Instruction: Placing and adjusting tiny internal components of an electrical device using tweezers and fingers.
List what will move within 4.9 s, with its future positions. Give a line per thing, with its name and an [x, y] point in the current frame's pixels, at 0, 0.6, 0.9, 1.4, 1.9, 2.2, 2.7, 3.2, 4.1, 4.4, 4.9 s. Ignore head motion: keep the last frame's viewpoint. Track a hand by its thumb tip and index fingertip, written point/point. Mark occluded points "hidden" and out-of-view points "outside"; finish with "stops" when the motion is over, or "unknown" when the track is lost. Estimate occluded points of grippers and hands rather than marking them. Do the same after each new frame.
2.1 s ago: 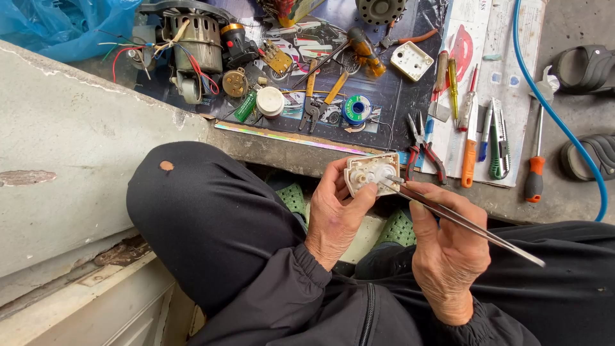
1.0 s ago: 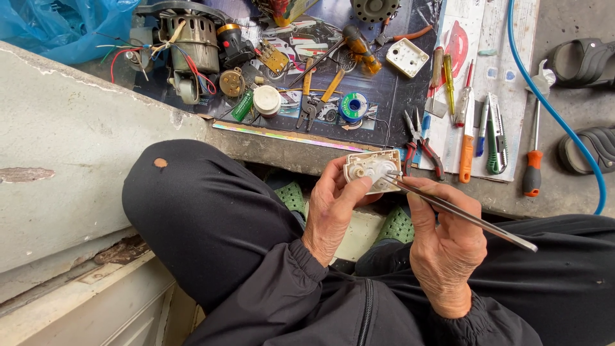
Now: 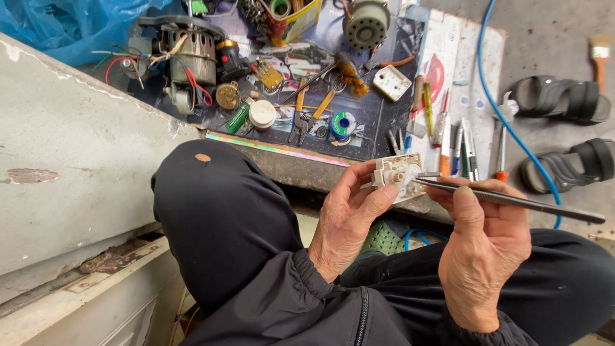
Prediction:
white plastic timer housing with gears: [398, 178] [489, 97] [510, 84] [521, 80] [520, 75] [531, 80] [528, 75] [514, 82] [474, 88] [470, 94] [454, 102]
long metal tweezers: [507, 199] outside outside outside outside outside outside outside outside outside outside
left hand: [387, 196]/[384, 167] [455, 105]/[459, 81] [469, 87]/[479, 63] [484, 79]/[490, 50] [481, 78]/[482, 49] [489, 78]/[490, 55] [483, 81]/[488, 51] [473, 84]/[478, 52] [432, 89]/[454, 71] [432, 101]/[454, 85] [428, 114]/[450, 91]
right hand: [462, 195]/[483, 179] outside outside outside outside outside outside outside outside outside outside

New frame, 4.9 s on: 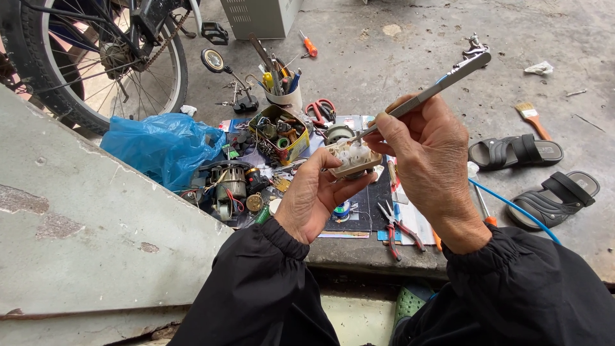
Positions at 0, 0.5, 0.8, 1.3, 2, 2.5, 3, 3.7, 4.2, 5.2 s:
white plastic timer housing with gears: [351, 157] [348, 156] [351, 155] [355, 157] [354, 156] [351, 156] [336, 158] [290, 182] [301, 186] [324, 196]
long metal tweezers: [421, 97] [417, 101] [421, 99] [420, 97] [421, 100] [415, 106] [460, 113] [373, 183] [380, 183] [375, 186]
left hand: [335, 163]/[353, 154] [334, 165]/[350, 157] [333, 162]/[348, 158] [335, 156]/[353, 158] [329, 158]/[349, 157] [327, 162]/[345, 159] [316, 166]/[335, 157] [282, 192]/[283, 178] [293, 194]/[294, 182] [321, 220]/[314, 190]
right hand: [381, 124]/[387, 111] [379, 127]/[385, 113] [381, 126]/[390, 111] [383, 123]/[390, 114] [382, 128]/[388, 113] [378, 135]/[386, 117] [414, 125]/[422, 115] [356, 188]/[361, 185] [372, 198]/[380, 199] [332, 206]/[336, 185]

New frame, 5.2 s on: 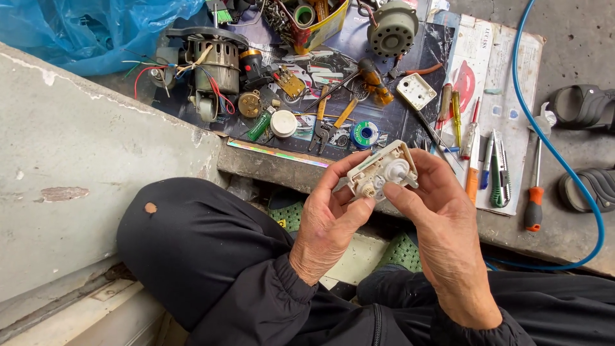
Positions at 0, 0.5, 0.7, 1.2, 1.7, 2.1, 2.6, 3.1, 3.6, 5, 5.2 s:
white plastic timer housing with gears: [382, 172] [382, 177] [383, 179] [385, 181] [390, 180] [398, 186] [390, 181] [389, 184] [390, 196] [380, 207] [380, 207]
left hand: [369, 210]/[367, 157] [366, 213]/[368, 160] [367, 214]/[372, 162] [370, 210]/[372, 166] [368, 196]/[378, 164] [381, 218]/[388, 167] [368, 197]/[379, 167] [362, 192]/[380, 173] [366, 195]/[386, 184] [361, 210]/[376, 181] [361, 207]/[372, 185]
right hand: [391, 194]/[402, 155] [388, 197]/[402, 162] [389, 200]/[405, 166] [393, 194]/[405, 171] [404, 223]/[416, 153] [413, 230]/[432, 159] [407, 232]/[425, 162] [397, 230]/[423, 161] [394, 229]/[426, 168] [374, 239]/[422, 206] [373, 238]/[419, 202]

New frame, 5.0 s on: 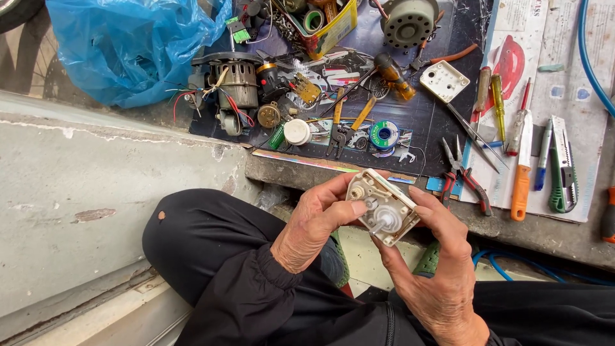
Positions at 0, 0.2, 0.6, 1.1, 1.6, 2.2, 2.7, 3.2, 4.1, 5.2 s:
white plastic timer housing with gears: [383, 207] [384, 206] [381, 201] [378, 202] [376, 196] [379, 196] [372, 200] stops
left hand: [360, 211]/[381, 178] [361, 207]/[378, 182] [353, 200]/[376, 189] [341, 206]/[367, 188] [345, 200]/[368, 188] [352, 213]/[364, 172] [346, 215]/[360, 168] [343, 225]/[334, 167] [351, 223]/[350, 196] [353, 222]/[350, 192]
right hand: [382, 239]/[427, 207] [380, 238]/[427, 201] [375, 243]/[418, 190] [374, 244]/[414, 189] [371, 240]/[412, 187] [369, 236]/[418, 195] [360, 236]/[411, 201] [369, 240]/[413, 196] stops

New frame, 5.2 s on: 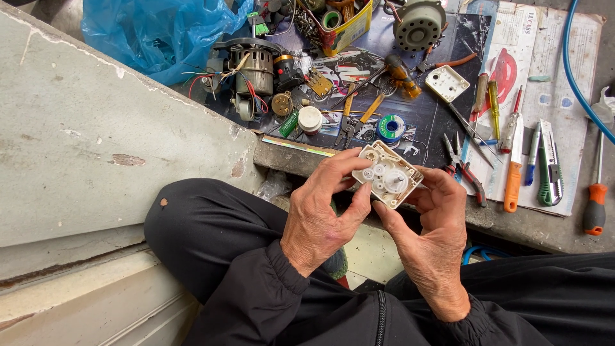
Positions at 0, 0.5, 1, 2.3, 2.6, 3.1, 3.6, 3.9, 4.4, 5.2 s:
white plastic timer housing with gears: [387, 175] [386, 176] [383, 176] [339, 155] [344, 156] [348, 155] [358, 156] [365, 157] [376, 158] [370, 156]
tiny white plastic lever with pin: [408, 148] [408, 148] [408, 148] hidden [409, 146] [408, 137] [402, 150] [395, 160] [392, 156] hidden
left hand: [367, 192]/[366, 162] [359, 187]/[364, 151] [356, 185]/[364, 157] [325, 158]/[326, 146] [332, 160]/[332, 147] [335, 159]/[335, 145] [343, 162]/[345, 144] [345, 169]/[354, 145] [361, 171]/[361, 144] [372, 167]/[366, 143]
right hand: [379, 214]/[421, 172] [376, 217]/[421, 172] [374, 218]/[415, 171] [408, 156]/[413, 144] [408, 153]/[411, 147] [407, 145]/[411, 134] [406, 154]/[411, 150] [402, 170]/[409, 163] [396, 170]/[402, 151] [373, 158]/[377, 160]

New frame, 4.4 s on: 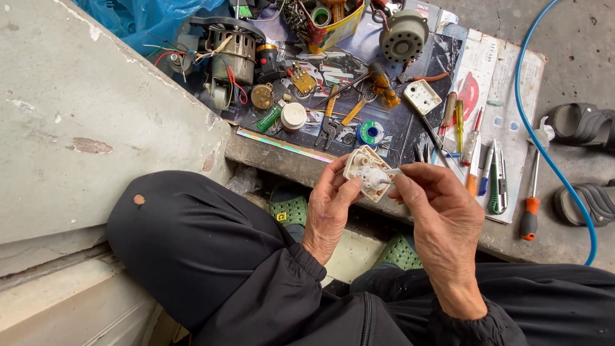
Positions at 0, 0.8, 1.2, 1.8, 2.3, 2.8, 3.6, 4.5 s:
left hand: [356, 185]/[354, 158] [368, 181]/[360, 157] [367, 180]/[360, 157] [366, 178]/[360, 159] [364, 178]/[359, 158] [364, 178]/[360, 158] [367, 179]/[362, 158] [366, 195]/[362, 161]
right hand: [398, 187]/[404, 169] [373, 173]/[375, 176] [374, 169]/[373, 178] [378, 166]/[376, 174] [368, 183]/[377, 168] [366, 184]/[380, 167] [370, 184]/[381, 169] [378, 200]/[386, 177]

